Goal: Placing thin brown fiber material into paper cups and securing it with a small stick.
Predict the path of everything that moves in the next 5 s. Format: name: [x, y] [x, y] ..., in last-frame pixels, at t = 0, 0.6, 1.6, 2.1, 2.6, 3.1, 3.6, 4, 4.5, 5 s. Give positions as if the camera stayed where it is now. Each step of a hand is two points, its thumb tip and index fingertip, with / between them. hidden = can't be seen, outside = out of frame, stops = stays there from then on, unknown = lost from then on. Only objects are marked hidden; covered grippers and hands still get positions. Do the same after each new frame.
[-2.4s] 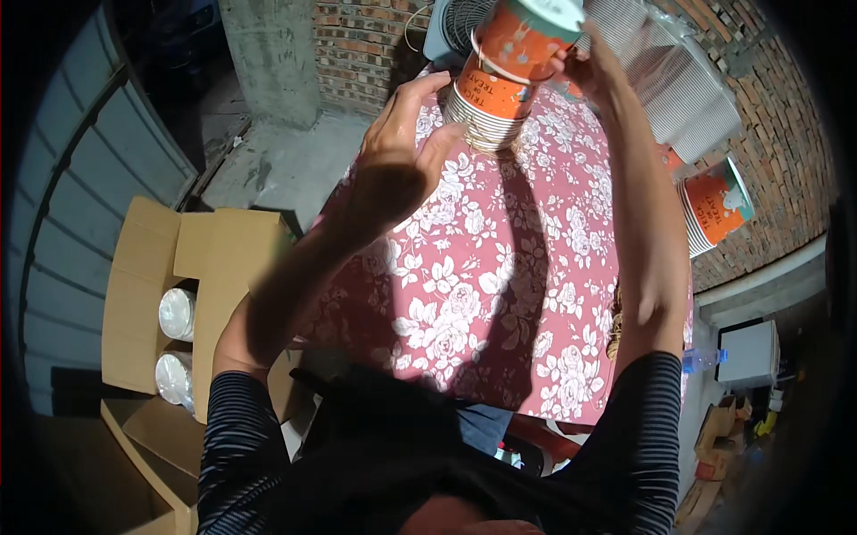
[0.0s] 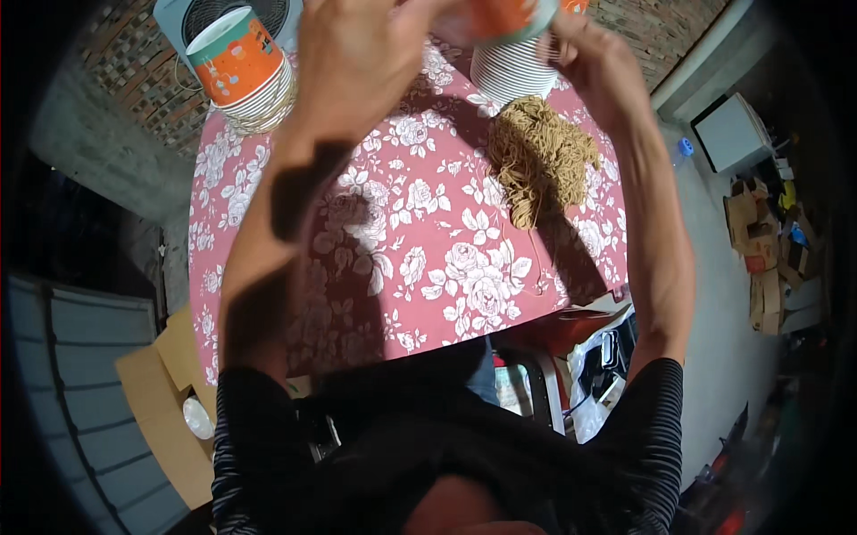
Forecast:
orange paper cup with teal band: [495, 17] [360, 180] [364, 178] [364, 178] [364, 178] [350, 181] [330, 223] [337, 220] [338, 222] [334, 230]
length of tan twine: hidden hidden hidden [464, 274] [420, 320] [377, 339] [386, 281] [381, 273] [383, 275] [388, 279]
left hand: [455, 9]/outside [354, 243]/[342, 235] [394, 292]/[397, 278] [449, 313]/[431, 256] [409, 323]/[403, 317] [332, 240]/[332, 217] [358, 283]/[357, 247] [360, 284]/[364, 241] [364, 286]/[373, 251] [370, 265]/[374, 254]
right hand: [564, 34]/[559, 44] [544, 154]/[544, 141] [559, 167]/[549, 155] [483, 267]/[484, 266] [433, 325]/[432, 315] [397, 355]/[390, 353] [397, 291]/[398, 285] [393, 286]/[397, 282] stops

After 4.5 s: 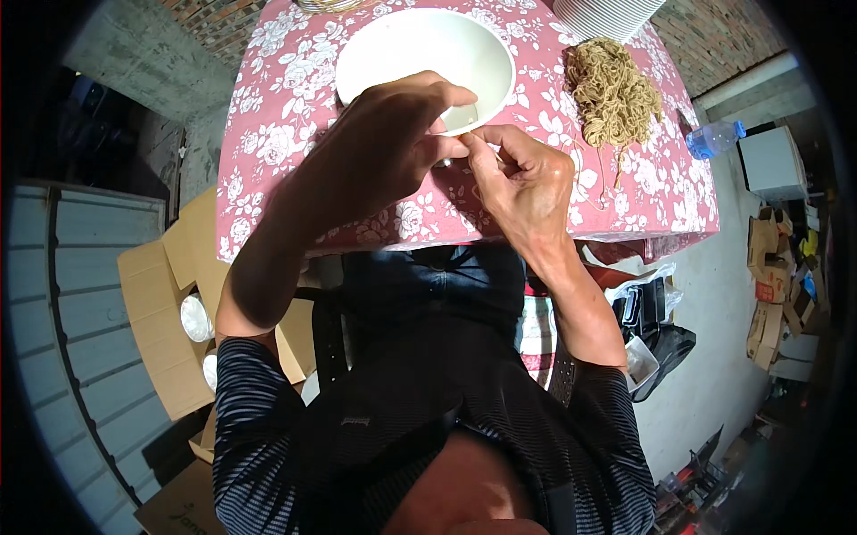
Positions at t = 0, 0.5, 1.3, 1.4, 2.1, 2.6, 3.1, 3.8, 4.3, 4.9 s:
orange paper cup with teal band: [427, 75] [414, 87] [430, 94] [426, 95] [418, 102] [421, 103] [455, 112] [467, 120] [463, 120] [458, 120]
length of tan twine: [466, 135] [472, 139] [455, 115] [464, 107] [489, 120] [475, 131] [549, 174] [564, 157] [560, 169] [564, 172]
left hand: [449, 138]/[471, 99] [459, 118]/[460, 113] [441, 91]/[438, 100] [448, 86]/[449, 95] [477, 114]/[465, 113] [477, 113]/[468, 117] [531, 142]/[521, 152] [552, 166]/[535, 177] [546, 162]/[539, 159] [554, 182]/[556, 160]
right hand: [477, 142]/[478, 142] [479, 144]/[482, 144] [471, 134]/[469, 131] [473, 129]/[468, 133] [480, 132]/[474, 129] [486, 136]/[477, 133] [579, 182]/[578, 176] [590, 169]/[578, 156] [573, 178]/[574, 172] [577, 171]/[563, 178]

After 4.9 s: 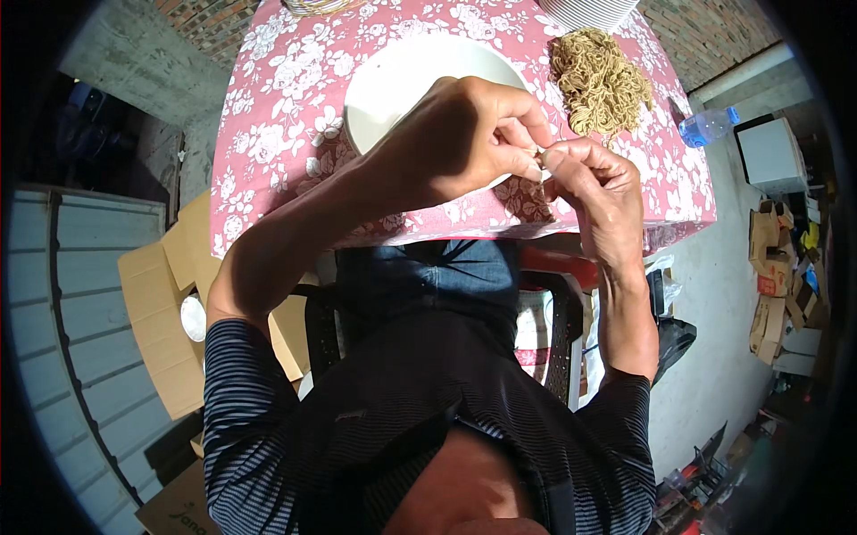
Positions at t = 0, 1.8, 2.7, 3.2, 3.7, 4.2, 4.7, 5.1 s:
orange paper cup with teal band: [437, 112] [440, 107] [446, 104] [453, 106] [435, 93] [443, 100] [460, 91] [457, 115]
length of tan twine: [541, 156] [517, 157] [546, 154] [540, 158] [531, 162] [550, 164] [581, 112] [557, 93]
left hand: [530, 167]/[533, 145] [510, 142]/[507, 134] [528, 147]/[533, 118] [518, 146]/[530, 126] [515, 163]/[517, 149] [492, 177]/[494, 164] [376, 131]/[396, 109] [349, 112]/[377, 98]
right hand: [555, 156]/[541, 163] [529, 162]/[530, 161] [545, 166]/[555, 144] [555, 156]/[559, 157] [547, 165]/[545, 167] [624, 149]/[609, 165] [703, 149]/[703, 98] [686, 139]/[696, 95]

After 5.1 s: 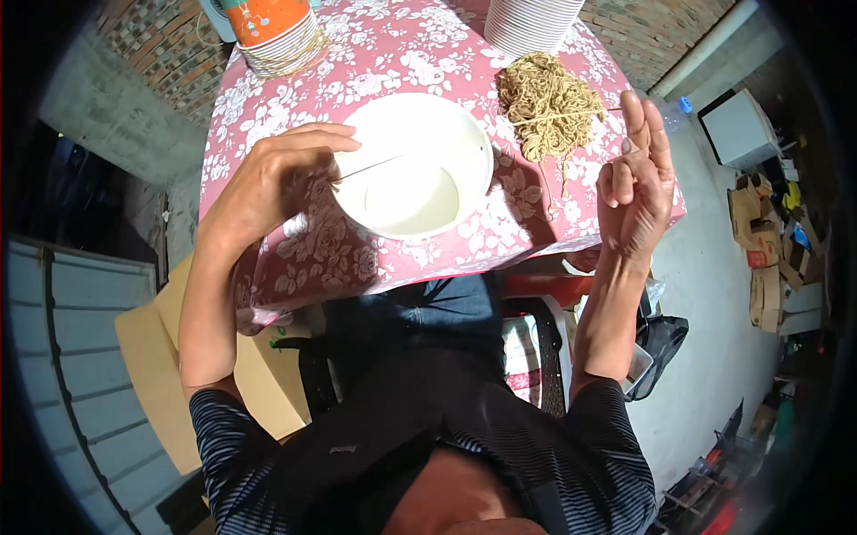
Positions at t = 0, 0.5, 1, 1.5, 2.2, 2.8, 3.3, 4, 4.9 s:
orange paper cup with teal band: [412, 166] [394, 178] [394, 175] [338, 169] [320, 166] [328, 163] [336, 166] [333, 173] [343, 178]
length of tan twine: [502, 128] [482, 140] [551, 219] [442, 248] [376, 223] [393, 222] [387, 233] [393, 242] [400, 248]
left hand: [316, 174]/[339, 160] [323, 166]/[325, 164] [504, 179]/[470, 144] [388, 223]/[395, 170] [334, 182]/[338, 154] [368, 199]/[361, 163] [378, 192]/[385, 175] [385, 198]/[376, 196] [367, 187]/[378, 180]
right hand: [630, 146]/[636, 100] [661, 139]/[649, 119] [617, 179]/[595, 188] [512, 213]/[493, 236] [390, 187]/[380, 193] [409, 191]/[410, 185] [412, 198]/[414, 198] [414, 214]/[417, 204] [422, 191]/[405, 191]

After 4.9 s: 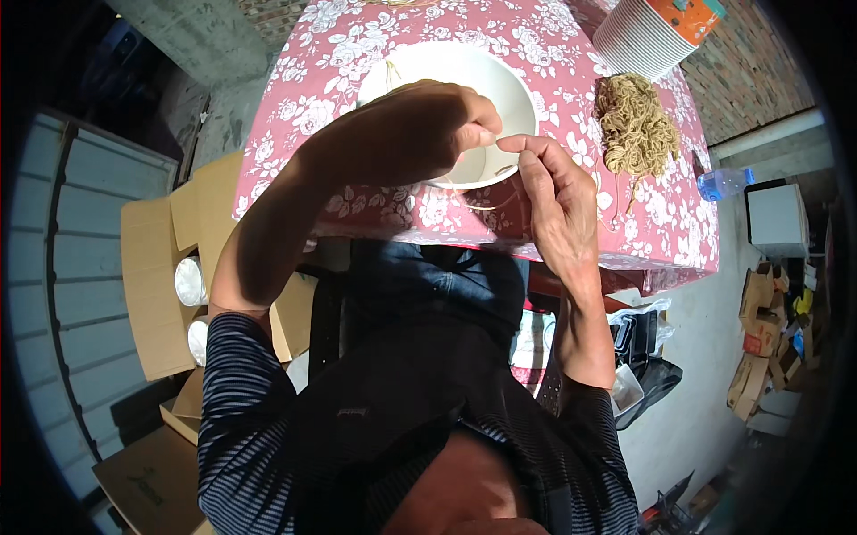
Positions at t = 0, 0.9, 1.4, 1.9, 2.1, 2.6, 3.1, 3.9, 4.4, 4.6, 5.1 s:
orange paper cup with teal band: [449, 116] [457, 126] [453, 118] [455, 123] [455, 125] [455, 118] [435, 133] [539, 139] [514, 135] [506, 134] [482, 129]
length of tan twine: [482, 205] [470, 217] [479, 215] [478, 203] [486, 203] [516, 173] [530, 118] [584, 111] [567, 136] [563, 149] [543, 145]
left hand: [472, 133]/[480, 131] [496, 181]/[478, 174] [484, 162]/[463, 157] [505, 148]/[531, 137] [515, 163]/[533, 147] [523, 149]/[518, 145] [560, 92]/[550, 98] [580, 31]/[558, 39] [541, 42]/[537, 58] [526, 34]/[530, 51] [502, 23]/[489, 36]
right hand: [527, 158]/[506, 151] [526, 196]/[507, 165] [531, 185]/[515, 158] [518, 165]/[508, 159] [521, 167]/[509, 164] [530, 150]/[533, 128] [581, 89]/[558, 70] [600, 28]/[580, 13] [577, 62]/[556, 64] [542, 77]/[547, 58] [525, 58]/[530, 31]

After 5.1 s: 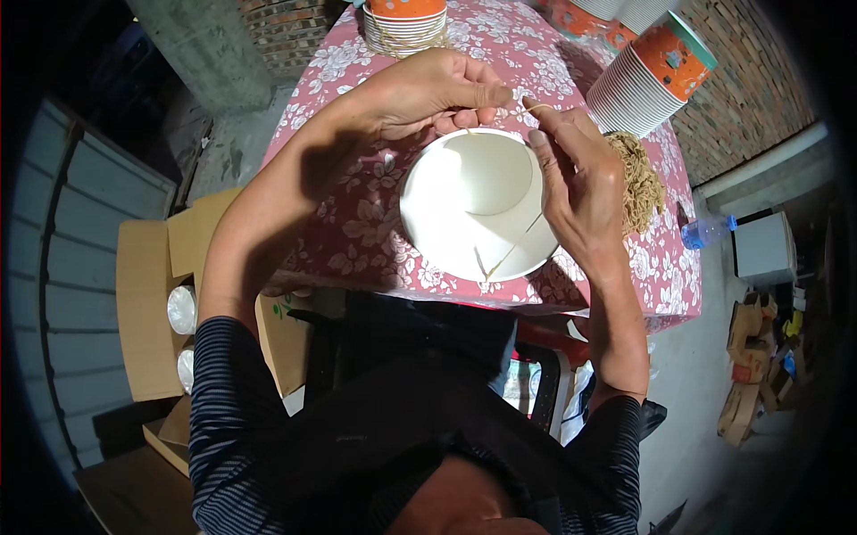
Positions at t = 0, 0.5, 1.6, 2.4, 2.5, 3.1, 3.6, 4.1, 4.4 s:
orange paper cup with teal band: [481, 203] [483, 209] [468, 204] [461, 179] [462, 177] [462, 170] [463, 179] stops
length of tan twine: [536, 221] [538, 225] [514, 237] [502, 219] [503, 218] [503, 209] [522, 206] stops
left hand: [506, 101]/[493, 112] [515, 118]/[508, 129] [515, 144]/[520, 117] [494, 96]/[498, 66] [497, 98]/[500, 70] [502, 109]/[512, 89] [507, 108]/[514, 101] [494, 105]/[496, 103] [495, 109]/[487, 91]
right hand: [526, 139]/[531, 112] [508, 143]/[512, 136] [530, 148]/[531, 144] [528, 142]/[528, 124] [526, 141]/[526, 123] [517, 127]/[519, 114] [515, 122]/[516, 107] [503, 121]/[504, 111] [499, 127]/[506, 121]

